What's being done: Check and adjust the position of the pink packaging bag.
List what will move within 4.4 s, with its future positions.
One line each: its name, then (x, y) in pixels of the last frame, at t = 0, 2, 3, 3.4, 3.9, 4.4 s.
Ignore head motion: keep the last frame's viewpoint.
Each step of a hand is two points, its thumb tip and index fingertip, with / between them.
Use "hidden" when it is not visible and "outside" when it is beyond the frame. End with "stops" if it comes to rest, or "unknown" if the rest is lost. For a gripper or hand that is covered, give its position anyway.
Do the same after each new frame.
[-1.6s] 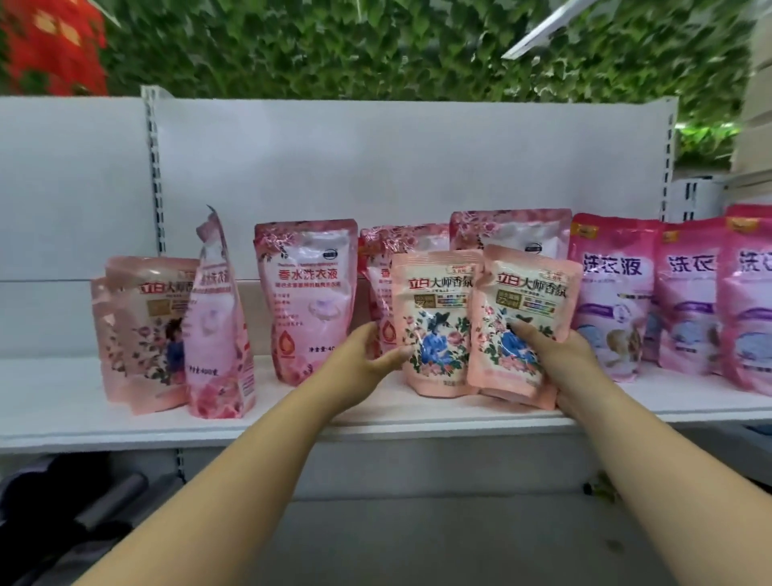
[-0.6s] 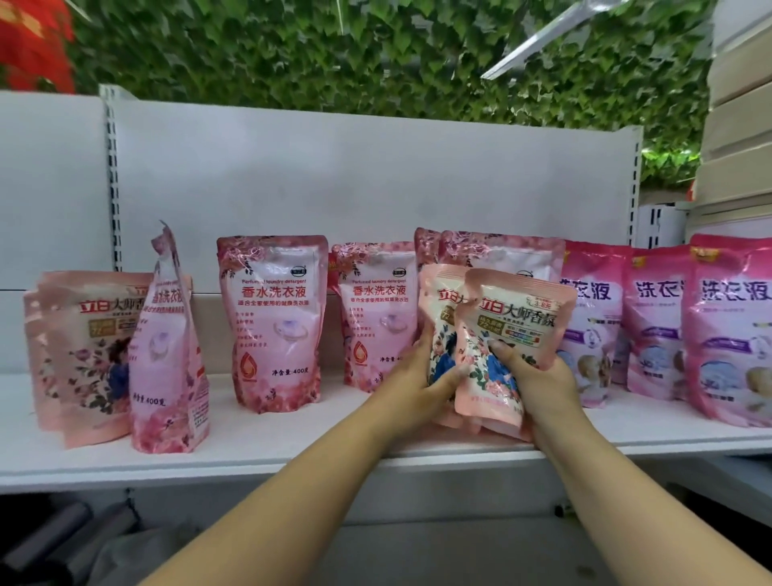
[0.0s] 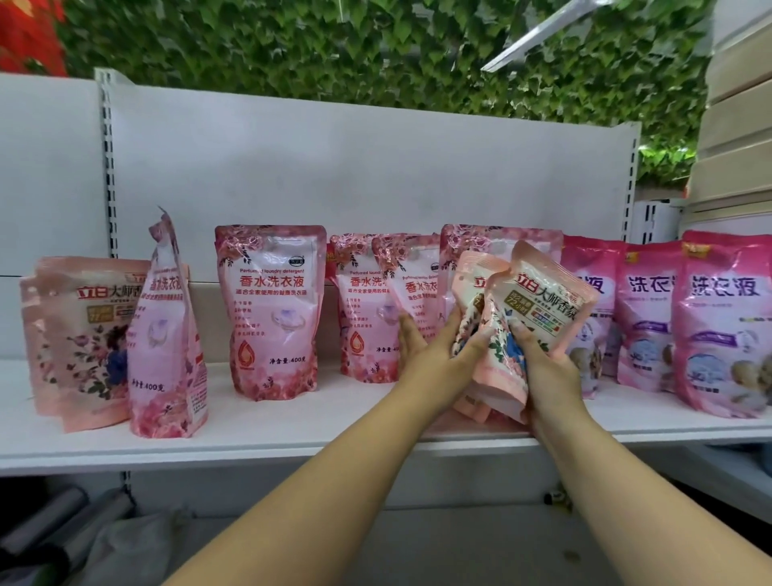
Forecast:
peach floral detergent pouch: (534, 326) (423, 290) stops
peach floral detergent pouch: (475, 314) (356, 306) stops
magenta baby detergent pouch: hidden (299, 241) (297, 192) (378, 77) (520, 142) (594, 316)
light pink perfumed detergent pouch: (413, 284) (384, 253) stops
left hand: (486, 325)/(457, 297) (292, 270)/(291, 261) (318, 210)/(286, 230) (401, 128)/(378, 114) (529, 188)/(516, 173) (603, 402)/(588, 371)
right hand: (506, 321)/(510, 321) (316, 233)/(319, 231) (312, 132)/(321, 148) outside (522, 117)/(531, 145) (593, 294)/(614, 321)

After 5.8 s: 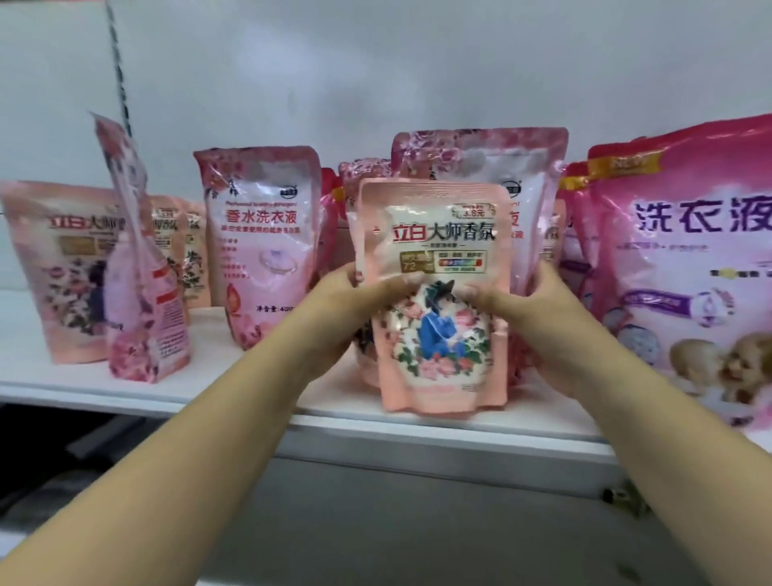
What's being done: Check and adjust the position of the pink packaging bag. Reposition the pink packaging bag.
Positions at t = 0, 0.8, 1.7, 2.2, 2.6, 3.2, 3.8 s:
peach floral detergent pouch: (439, 296) (128, 269) (200, 279) (230, 274) (215, 277) (133, 278) (133, 278)
peach floral detergent pouch: (361, 326) (6, 117) (109, 257) (139, 252) (110, 263) (65, 275) (65, 275)
light pink perfumed detergent pouch: (513, 211) (212, 168) (235, 224) (134, 158) stops
light pink perfumed detergent pouch: (397, 178) (397, 178) (397, 178) (442, 253) (404, 257) (260, 269) (232, 256)
light pink perfumed detergent pouch: (390, 240) (390, 240) (390, 240) (390, 240) (390, 240) (390, 240) (413, 248)
left hand: (431, 284)/(421, 276) (71, 235)/(51, 188) (195, 309)/(116, 242) (216, 313)/(129, 239) (200, 314)/(71, 240) (276, 307)/(276, 258) (237, 283)/(179, 216)
right hand: (448, 290)/(468, 251) (131, 251)/(161, 235) (204, 281)/(293, 267) (383, 277)/(469, 239) (379, 265)/(415, 251) (238, 263)/(236, 250) (373, 267)/(454, 250)

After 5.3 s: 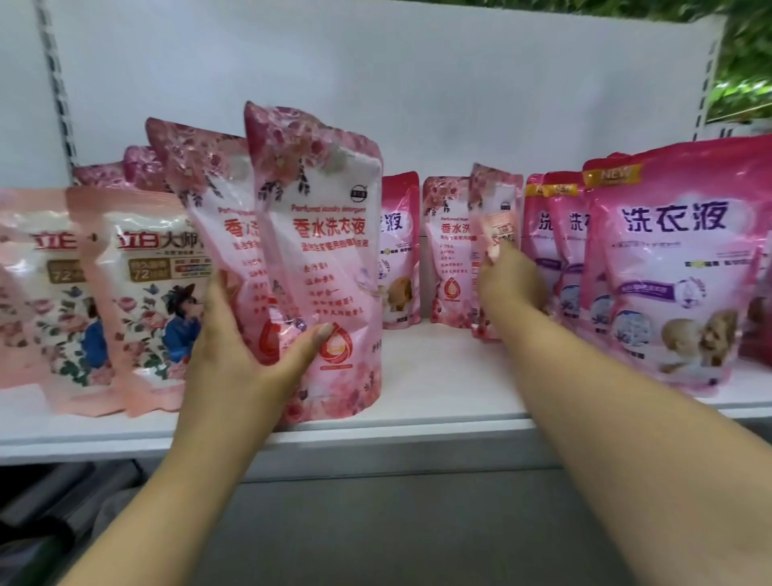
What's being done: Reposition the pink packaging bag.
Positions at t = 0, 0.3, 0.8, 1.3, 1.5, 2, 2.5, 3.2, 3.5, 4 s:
light pink perfumed detergent pouch: (323, 266) (325, 269) (317, 265) (326, 229) (326, 229) (326, 229) (326, 229) (326, 229) (301, 221) (294, 221)
light pink perfumed detergent pouch: (492, 236) (459, 265) (370, 270) (368, 190) (368, 190) (368, 190) (368, 190) hidden hidden hidden
peach floral detergent pouch: (503, 242) (486, 265) (404, 270) (392, 299) (407, 298) (379, 298) (387, 296) (372, 284) (361, 291) (351, 282)
light pink perfumed detergent pouch: (449, 251) (449, 251) (449, 251) (449, 251) (449, 251) (465, 248) (464, 259) (429, 274) (378, 265) (395, 258)
left hand: (338, 337)/(235, 248) (336, 335)/(228, 245) (344, 329)/(235, 253) (399, 331)/(308, 247) (458, 311)/(335, 242) (358, 313)/(321, 302) (403, 342)/(322, 282) (474, 338)/(317, 275) (459, 328)/(318, 273) (424, 324)/(324, 279)
right hand: (488, 257)/(495, 255) (478, 256)/(466, 259) (386, 271)/(402, 218) (409, 247)/(382, 246) (436, 236)/(403, 261) (446, 279)/(502, 284) (439, 303)/(439, 287) (432, 279)/(403, 311) (415, 242)/(389, 278) (414, 247)/(413, 259)

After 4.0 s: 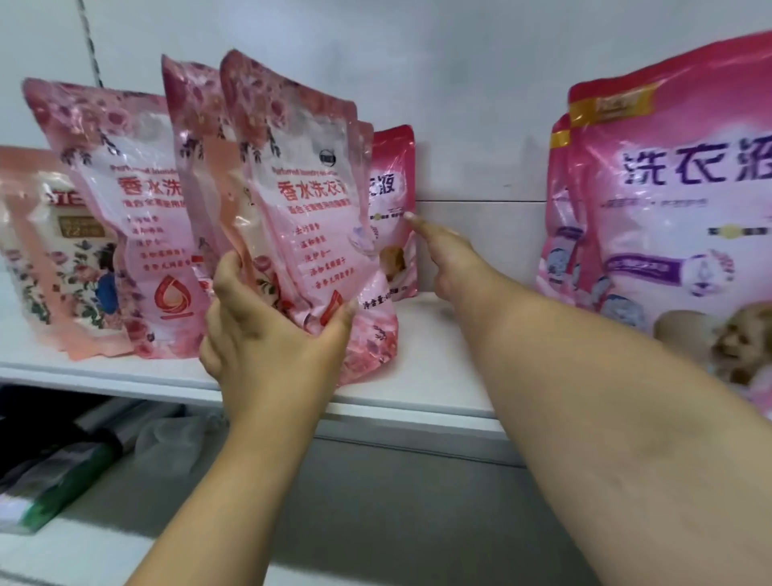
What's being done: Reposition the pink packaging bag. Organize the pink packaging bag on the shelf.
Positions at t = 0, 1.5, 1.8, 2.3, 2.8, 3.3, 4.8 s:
light pink perfumed detergent pouch: (135, 220) (135, 220) (135, 220) (135, 220) (135, 220) (135, 220) (246, 244)
light pink perfumed detergent pouch: (193, 175) (204, 161) (205, 170) (262, 220) (277, 212) (291, 222) (291, 222)
peach floral detergent pouch: (247, 242) (251, 225) (253, 233) (294, 249) (314, 234) (325, 242) (325, 242)
light pink perfumed detergent pouch: (314, 217) (316, 221) (307, 223) (331, 219) (350, 212) (347, 204) (347, 204)
magenta baby detergent pouch: (391, 215) (461, 211) (398, 152) stops
magenta baby detergent pouch: hidden hidden hidden (242, 168) (242, 168) (242, 168) (250, 145)
left hand: (354, 295)/(239, 240) (365, 299)/(235, 246) (372, 300)/(228, 232) (367, 305)/(263, 224) (355, 275)/(290, 235) (213, 172)/(241, 147) (168, 145)/(214, 127)
right hand: (394, 211)/(405, 226) (429, 238)/(519, 243) (401, 158)/(445, 184) (351, 211)/(406, 228) (358, 209)/(384, 247) (343, 127)/(387, 126) (270, 138)/(291, 148)

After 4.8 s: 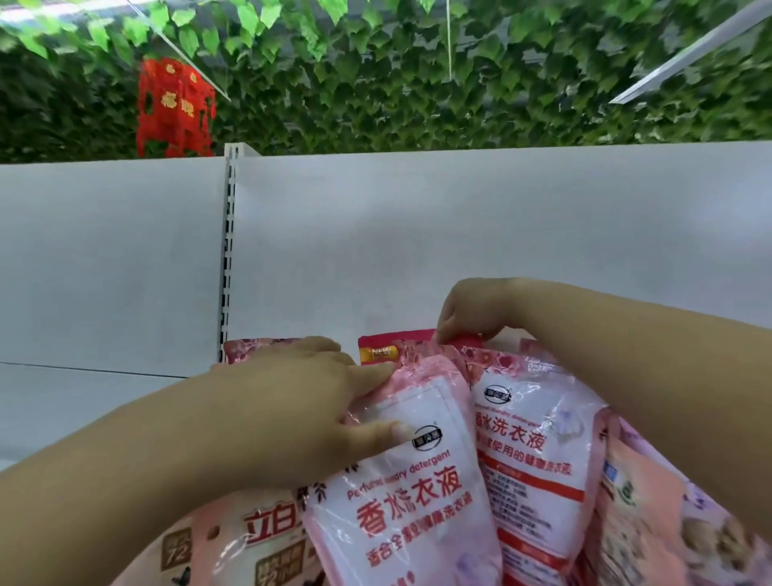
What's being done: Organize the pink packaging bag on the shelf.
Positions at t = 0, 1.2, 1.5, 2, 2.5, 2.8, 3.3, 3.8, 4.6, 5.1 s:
peach floral detergent pouch: (166, 558) (166, 558) (166, 558) (166, 558) (166, 558) (166, 558) (166, 558) (166, 558) outside outside
light pink perfumed detergent pouch: (410, 489) (315, 458) (315, 458) (315, 458) (315, 458) (315, 458) (315, 458) (315, 458) (468, 525) (438, 448)
magenta baby detergent pouch: (404, 346) outside outside outside (728, 487) (732, 481) outside outside stops
left hand: (430, 430)/(420, 358) outside/(735, 130) outside outside/(731, 553) outside/(701, 528) outside/(678, 521) outside/(750, 567) unknown
right hand: (429, 339)/(446, 347) outside outside outside outside outside outside outside (236, 390)/(278, 395) (207, 337)/(253, 369)

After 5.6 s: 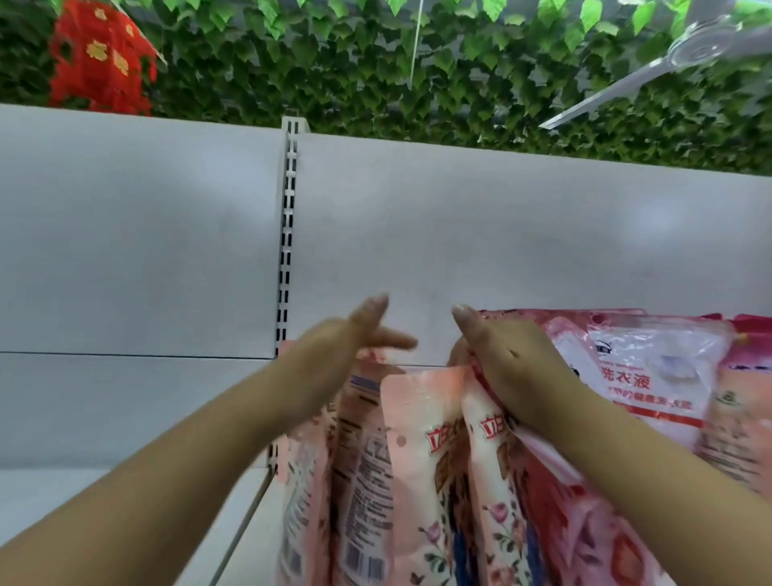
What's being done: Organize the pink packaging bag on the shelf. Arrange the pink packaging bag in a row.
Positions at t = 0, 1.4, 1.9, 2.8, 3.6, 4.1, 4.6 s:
light pink perfumed detergent pouch: (585, 483) outside outside outside outside outside hidden
peach floral detergent pouch: (738, 429) (760, 484) outside outside stops
left hand: (406, 271)/(443, 341) outside/(659, 457) outside/(666, 461) outside outside outside outside
right hand: (460, 302)/(455, 365) (771, 442)/(708, 375) outside/(724, 456) outside outside outside outside

